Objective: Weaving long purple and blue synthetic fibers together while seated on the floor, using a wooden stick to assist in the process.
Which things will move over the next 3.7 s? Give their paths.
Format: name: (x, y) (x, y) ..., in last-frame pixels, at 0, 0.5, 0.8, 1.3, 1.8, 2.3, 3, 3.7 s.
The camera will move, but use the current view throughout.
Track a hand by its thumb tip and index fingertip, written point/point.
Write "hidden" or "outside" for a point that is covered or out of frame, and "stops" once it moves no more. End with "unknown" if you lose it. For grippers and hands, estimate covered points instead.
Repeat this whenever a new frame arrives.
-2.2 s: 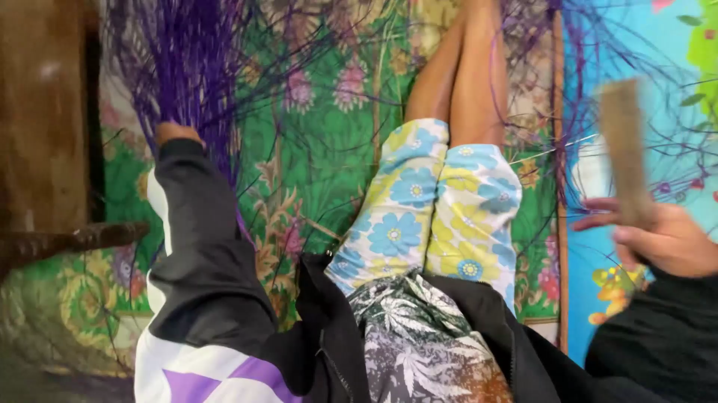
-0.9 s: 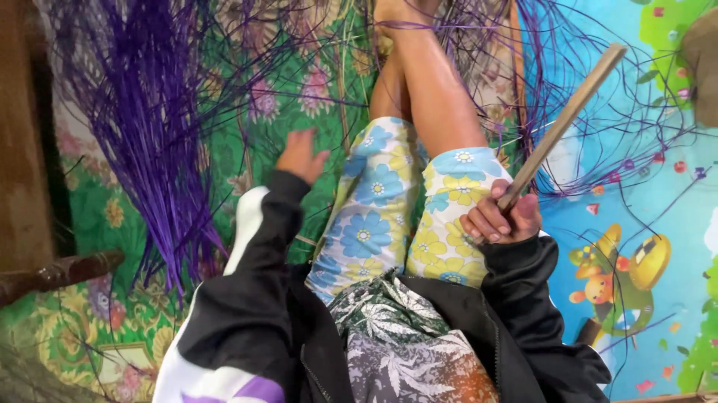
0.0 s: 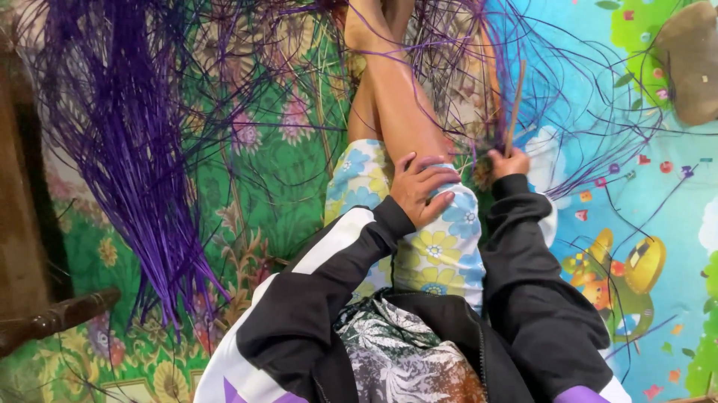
wooden stick: (514, 110) (566, 159) (608, 199) (638, 309) (659, 234) (691, 123) (683, 160) (606, 112)
small bunch of purple fibers: (527, 123) (654, 227) (631, 191) (656, 223) (694, 226) (665, 212) (628, 190) (598, 137)
left hand: (455, 196)/(462, 179) (455, 196)/(459, 182) (455, 196)/(459, 183) (450, 196)/(453, 183) (449, 195)/(453, 183) (445, 194)/(451, 184) (443, 189)/(447, 179) (445, 188)/(450, 178)
right hand: (487, 152)/(504, 150) outside (565, 230)/(584, 227) (622, 347)/(642, 326) outside (613, 167)/(611, 166) (622, 226)/(629, 217) (594, 156)/(626, 145)

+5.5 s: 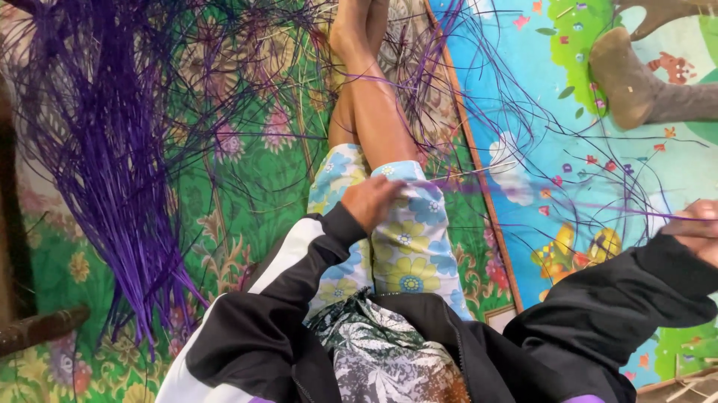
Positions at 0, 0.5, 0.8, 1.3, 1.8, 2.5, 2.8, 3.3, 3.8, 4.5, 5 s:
wooden stick: hidden (525, 147) (503, 160) (471, 165) (460, 177) (462, 170) (458, 171) (408, 211) (448, 196) (482, 147) (550, 156)
small bunch of purple fibers: (550, 196) (470, 155) (434, 162) (428, 155) (432, 156) (430, 158) (425, 154) (418, 159) (435, 165) (461, 165) (457, 189)
left hand: (395, 189)/(400, 181) (450, 202)/(447, 196) (443, 190)/(437, 185) (431, 180)/(419, 188) (432, 191)/(420, 197) (424, 196)/(421, 198) (426, 209)/(426, 206) (412, 181)/(415, 195) (430, 197)/(431, 204) (424, 204)/(413, 206) (392, 215)/(388, 235)
right hand: (705, 213)/(692, 219) (474, 197)/(473, 196) (434, 215)/(445, 210) (428, 218)/(425, 229) (424, 226)/(420, 223) (428, 211)/(425, 224) (429, 211)/(425, 226) (407, 223)/(404, 243) (422, 216)/(416, 232) (427, 184)/(425, 194) (521, 152)/(510, 153)

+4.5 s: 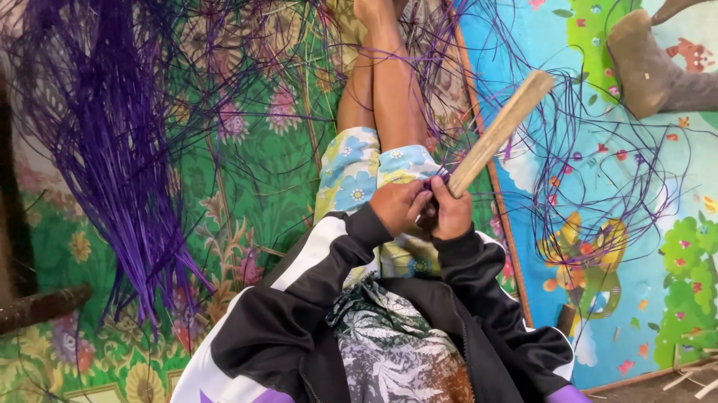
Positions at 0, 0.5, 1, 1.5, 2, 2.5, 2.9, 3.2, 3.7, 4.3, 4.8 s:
wooden stick: (494, 139) (561, 151) (636, 188) (547, 150) (553, 142) (598, 158) (556, 132) (550, 142) (619, 198) (547, 155) (592, 206)
small bunch of purple fibers: (471, 157) (465, 181) (417, 167) (494, 152) (497, 152) (537, 146) (508, 135) (492, 146) (544, 164) (514, 135) (539, 172)
left hand: (431, 195)/(419, 197) (399, 206)/(395, 226) (106, 167)/(120, 181) (363, 129)/(362, 141) (437, 178)/(427, 183) (378, 162)/(375, 153) (461, 159)/(453, 150) (438, 168)/(429, 163) (149, 153)/(144, 153) (464, 163)/(457, 156) (49, 145)/(60, 153)
right hand: (434, 175)/(431, 185) (531, 145)/(519, 145) (598, 164)/(593, 162) (511, 143)/(500, 140) (510, 141)/(500, 141) (557, 140)/(541, 139) (479, 139)/(470, 152) (493, 142)/(483, 146) (597, 167)/(585, 168) (500, 150)/(488, 153) (583, 178)/(575, 175)

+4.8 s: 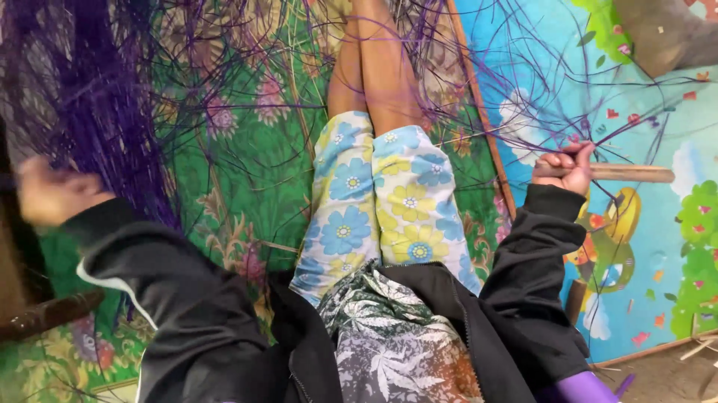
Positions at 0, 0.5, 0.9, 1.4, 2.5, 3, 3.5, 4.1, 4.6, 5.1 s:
wooden stick: (608, 172) (556, 143) (548, 134) (634, 160) (635, 193) (568, 140) (478, 134) (520, 125) (437, 94) (415, 104)
small bunch of purple fibers: (544, 140) (504, 128) (490, 135) (471, 142) (465, 112) (432, 138) (432, 151) (432, 145) (424, 163) (442, 138)
left hand: (46, 151)/(58, 159) (288, 106)/(276, 89) (444, 168)/(433, 171) (184, 158)/(184, 163) (426, 138)/(426, 147) (402, 162)/(403, 172) (416, 174)/(417, 183) (404, 167)/(405, 179) (402, 183)/(402, 187) (402, 181)/(394, 187)
right hand: (597, 142)/(588, 140) (506, 138)/(494, 148) (474, 142)/(471, 153) (601, 133)/(587, 145) (615, 178)/(591, 166) (486, 165)/(456, 170) (428, 161)/(433, 170) (464, 156)/(445, 175) (409, 162)/(426, 165) (396, 159)/(409, 172)

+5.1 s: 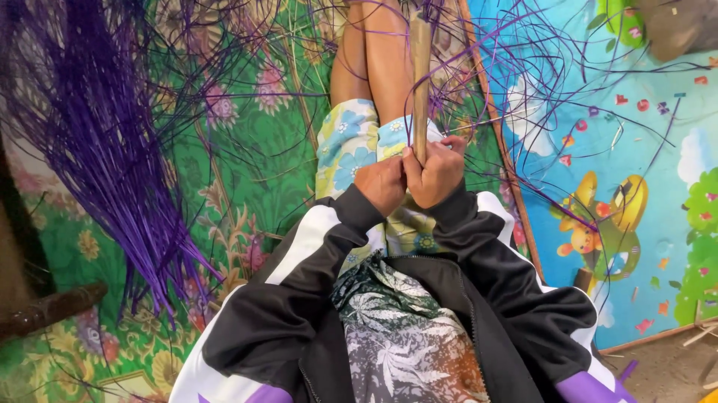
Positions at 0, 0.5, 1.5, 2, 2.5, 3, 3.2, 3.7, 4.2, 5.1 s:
wooden stick: (421, 87) (544, 56) (421, 92) (389, 89) (545, 58) (586, 63) (527, 80) (387, 91) (399, 81) (658, 101)
small bunch of purple fibers: (449, 123) (434, 150) (426, 164) (444, 135) (431, 169) (421, 152) (433, 158) (416, 170) (445, 136) (453, 130)
left hand: (407, 169)/(399, 175) (389, 189)/(385, 210) (390, 187)/(382, 205) (401, 176)/(400, 195) (382, 214)/(372, 235) (352, 201)/(362, 201) (365, 189)/(374, 188) (387, 185)/(390, 194) (401, 177)/(400, 186) (329, 144)/(337, 153)
right hand: (401, 146)/(414, 159) (502, 100)/(511, 111) (415, 151)/(415, 175) (398, 143)/(413, 156) (511, 99)/(525, 107) (549, 115)/(557, 120) (487, 129)/(492, 124) (405, 151)/(418, 167) (399, 137)/(414, 145) (602, 114)/(596, 121)

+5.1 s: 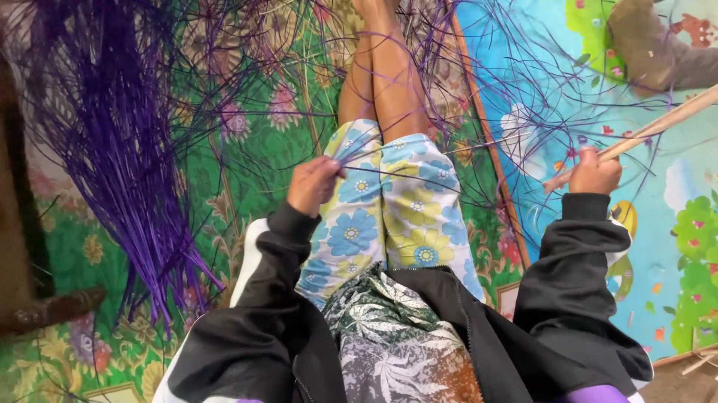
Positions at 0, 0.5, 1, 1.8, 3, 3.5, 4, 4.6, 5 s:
wooden stick: (637, 138) (666, 167) (591, 142) (499, 98) (648, 113) (508, 92) (393, 127) (483, 100) (626, 98)
small bunch of purple fibers: (449, 157) (459, 153) (453, 151) (445, 177) (466, 212) (454, 195) (458, 167) (452, 179) (457, 204)
left hand: (332, 166)/(340, 174) (400, 172)/(398, 177) (389, 153)/(393, 165) (419, 185)/(414, 195) (381, 250)/(370, 254) (424, 213)/(413, 211) (414, 198)/(405, 203) (428, 209)/(412, 217) (375, 238)/(360, 245)
right hand: (587, 147)/(582, 154) (686, 153)/(700, 137) (554, 191)/(545, 207) (453, 155)/(444, 152) (596, 138)/(597, 139) (476, 165)/(474, 149) (413, 183)/(427, 187) (443, 149)/(451, 160) (564, 145)/(569, 147)

